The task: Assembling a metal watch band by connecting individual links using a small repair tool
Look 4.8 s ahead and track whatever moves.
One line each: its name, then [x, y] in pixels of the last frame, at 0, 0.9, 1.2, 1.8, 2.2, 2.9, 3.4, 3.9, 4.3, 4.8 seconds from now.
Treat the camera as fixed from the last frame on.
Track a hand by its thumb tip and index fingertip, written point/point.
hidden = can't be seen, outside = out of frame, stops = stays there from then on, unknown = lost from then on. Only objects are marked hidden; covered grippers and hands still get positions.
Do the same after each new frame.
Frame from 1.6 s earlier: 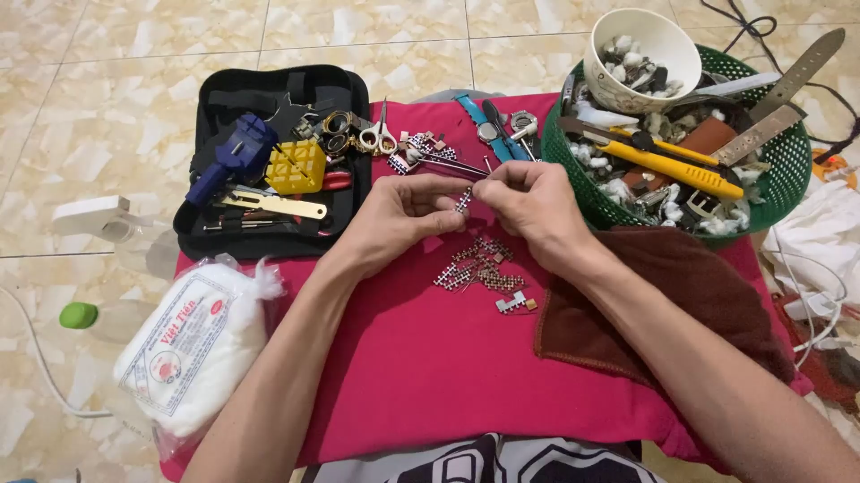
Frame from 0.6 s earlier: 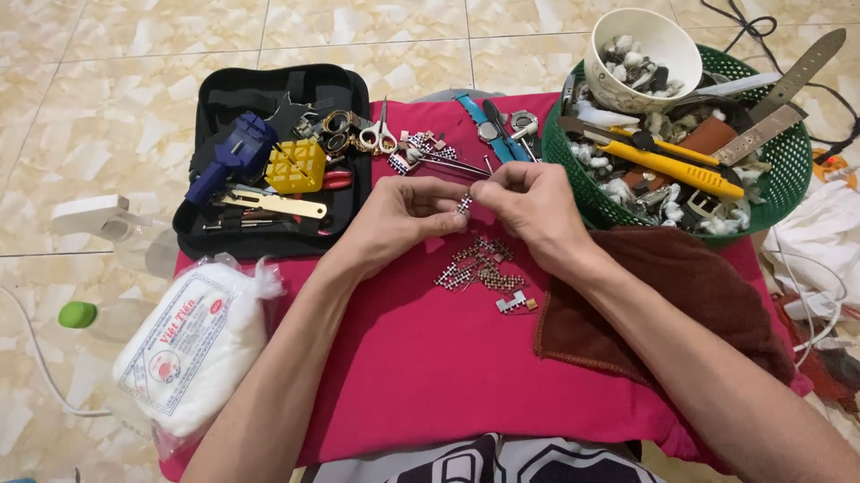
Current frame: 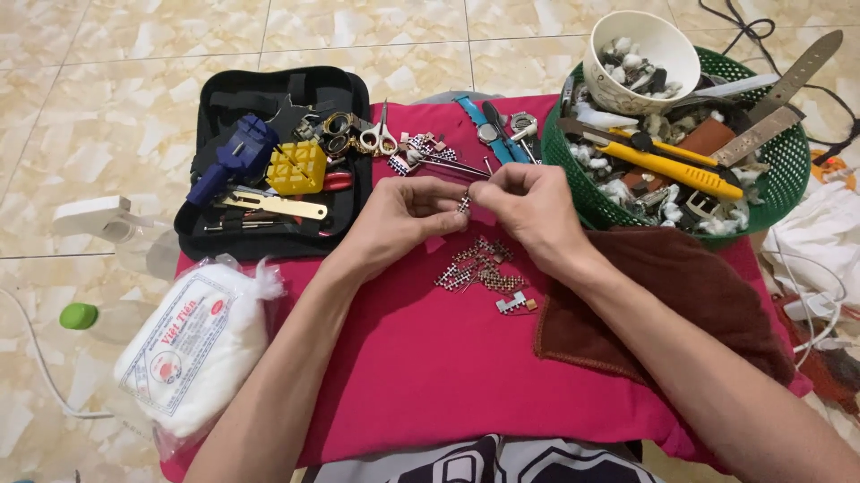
silver watch band link: [465, 203] [466, 194] [462, 200] [464, 205] [466, 202] [461, 199] [467, 187] stops
left hand: [466, 225]/[469, 193] [465, 224]/[467, 193] [467, 226]/[467, 195] [465, 227]/[468, 196] [463, 228]/[466, 199] [456, 218]/[463, 192] [461, 210]/[462, 185] [461, 205]/[459, 181] stops
right hand: [467, 197]/[477, 205] [466, 207]/[473, 213] [466, 198]/[475, 208] [468, 201]/[475, 210] [477, 192]/[484, 205] [461, 198]/[472, 207] [482, 176]/[485, 193] [468, 184]/[472, 196] [468, 187]/[468, 197] [472, 175]/[474, 192]

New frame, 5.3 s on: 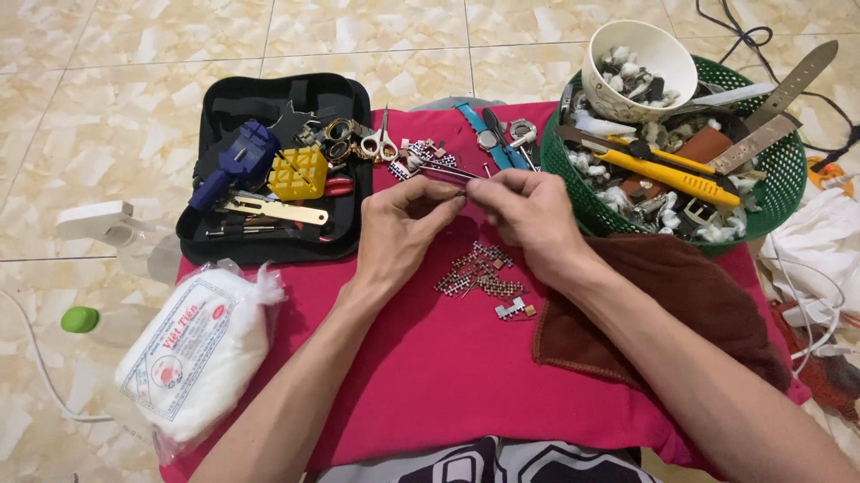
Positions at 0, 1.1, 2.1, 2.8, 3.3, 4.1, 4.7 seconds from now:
silver watch band link: [464, 192] [466, 191] [460, 186] [451, 183] [430, 177] [429, 173] [459, 190]
left hand: [460, 207]/[457, 195] [457, 206]/[456, 192] [456, 200]/[453, 180] [450, 195]/[444, 181] [428, 192]/[429, 180] [427, 188]/[424, 177] [451, 197]/[458, 194]
right hand: [466, 184]/[472, 201] [474, 182]/[476, 196] [469, 186]/[470, 196] [484, 180]/[482, 192] [476, 184]/[474, 195] [475, 188]/[474, 197] [468, 191]/[469, 201]

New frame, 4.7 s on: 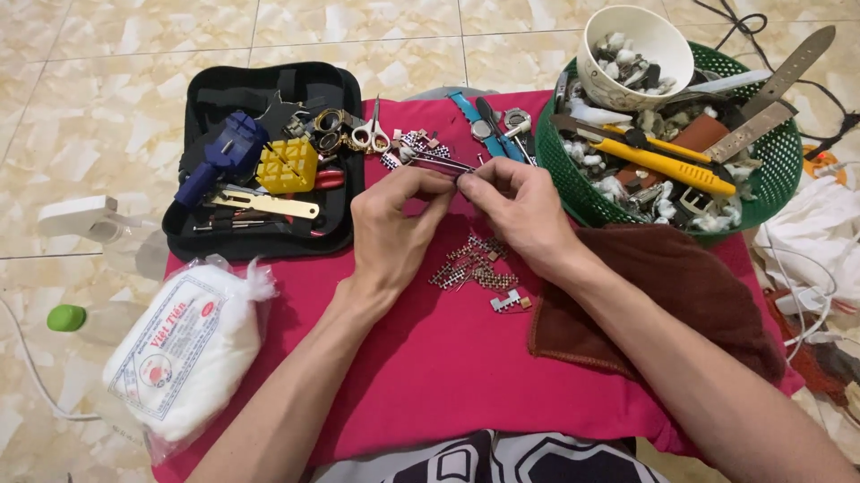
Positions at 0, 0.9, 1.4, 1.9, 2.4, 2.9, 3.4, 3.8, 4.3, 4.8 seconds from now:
silver watch band link: [454, 181] [461, 177] [405, 160] [406, 156] [410, 161] [409, 164] [410, 161] [408, 157] [411, 159] [415, 159]
metal tweezers with cotton tip: [442, 161] [442, 161] [442, 161] [448, 161] [451, 170] [444, 177] [459, 169] [453, 167] [454, 171] [455, 164]
small black abrasive piece: [458, 178] [462, 209] [464, 226] stops
left hand: [446, 189]/[453, 185] [450, 186]/[448, 167] [401, 166]/[398, 157] [406, 170]/[401, 156] [411, 173]/[409, 163] [408, 173]/[408, 163] [404, 171]/[403, 162] [405, 167]/[403, 155] [415, 175]/[407, 160] [423, 177]/[414, 168]
right hand: [463, 183]/[464, 192] [486, 164]/[477, 182] [456, 175]/[466, 152] [470, 179]/[472, 174] [470, 184]/[473, 181] [460, 192]/[463, 187] [476, 182]/[478, 178] stops

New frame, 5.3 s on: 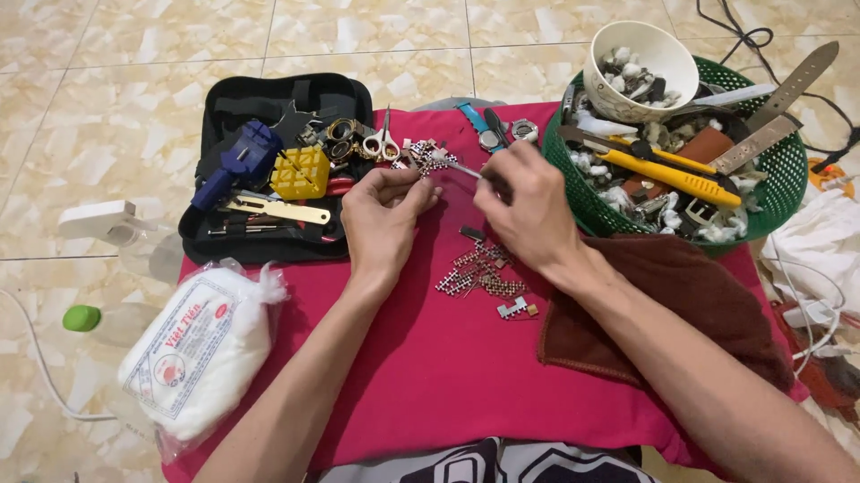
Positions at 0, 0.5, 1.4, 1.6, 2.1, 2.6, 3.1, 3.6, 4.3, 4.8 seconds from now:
silver watch band link: [425, 169] [418, 164] [414, 165] [412, 164] [420, 164] [435, 170] [439, 172] [456, 182] [468, 198] [465, 199]
metal tweezers with cotton tip: [465, 169] [451, 176] [452, 164] [445, 164] [450, 174] stops
small black abrasive piece: [472, 233] [472, 233] [472, 233] [472, 233] [472, 233] [468, 231] [476, 213] [484, 195] [471, 188] [469, 191]
left hand: [430, 186]/[421, 175] [418, 177]/[413, 165] [417, 184]/[406, 168] [418, 181]/[406, 163] [422, 184]/[413, 156] [435, 188]/[430, 161] [441, 189]/[436, 156] [455, 201]/[453, 165] [462, 215]/[471, 190] [458, 210]/[468, 189]
right hand: [482, 181]/[484, 180] [471, 188]/[472, 186] [477, 180]/[477, 178] [464, 173]/[466, 173] [471, 200]/[467, 197] [474, 243]/[469, 232] [485, 217]/[463, 209] [494, 197]/[484, 186] [477, 190]/[468, 179] [474, 195]/[465, 178]

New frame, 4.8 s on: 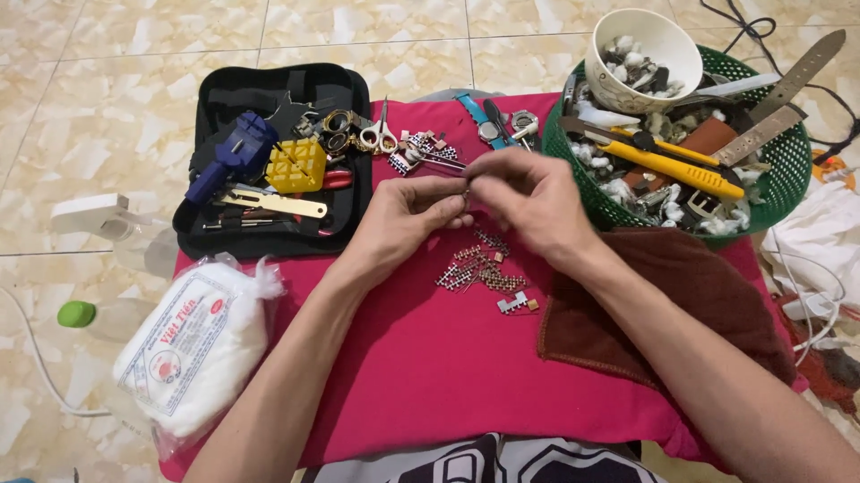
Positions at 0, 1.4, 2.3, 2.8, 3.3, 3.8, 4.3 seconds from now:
silver watch band link: [466, 192] [471, 191] [411, 155] [399, 156] hidden hidden hidden
silver watch band link: [485, 237] [485, 237] [485, 237] [485, 237] [485, 237] [484, 239] [473, 211]
left hand: [459, 203]/[469, 181] [458, 210]/[469, 188] [405, 171]/[407, 151] [401, 168]/[396, 148] [440, 184]/[448, 207] [468, 239]/[477, 225] [460, 219]/[467, 208]
right hand: [475, 188]/[467, 170] [488, 173]/[479, 161] [482, 185]/[471, 173] [473, 194]/[462, 182] [491, 180]/[478, 175] [488, 183]/[479, 177] [487, 187]/[473, 181]

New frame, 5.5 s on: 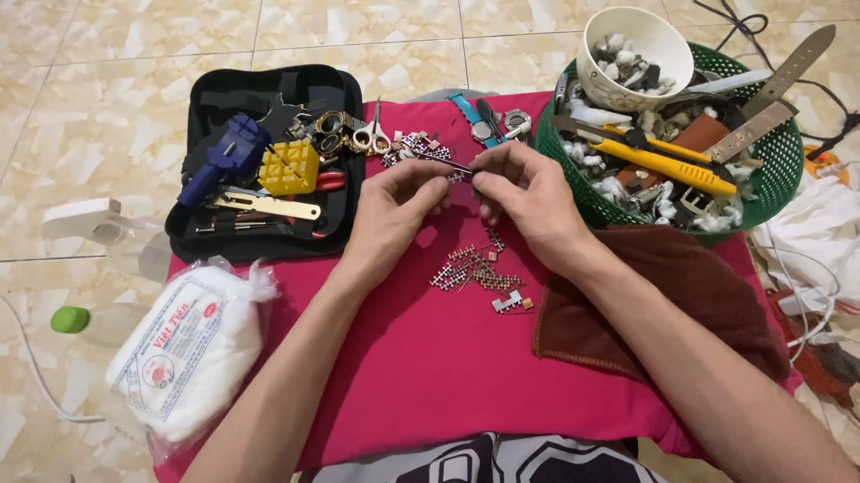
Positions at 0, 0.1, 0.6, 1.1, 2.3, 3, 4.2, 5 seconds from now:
silver watch band link: [457, 177] [457, 177] [464, 182] [460, 179] [464, 185] [462, 189] [464, 187] [463, 195]
left hand: [441, 185]/[450, 171] [441, 186]/[449, 163] [447, 190]/[465, 173] [452, 194]/[459, 177] [455, 195]/[458, 185] [456, 198]/[456, 193] [456, 198]/[456, 189] [456, 206]/[465, 209]
right hand: [481, 180]/[474, 166] [478, 183]/[473, 167] [481, 179]/[476, 164] [478, 177]/[473, 167] [474, 186]/[494, 162] [472, 191]/[494, 170] [471, 189]/[489, 182] [469, 193]/[466, 181]

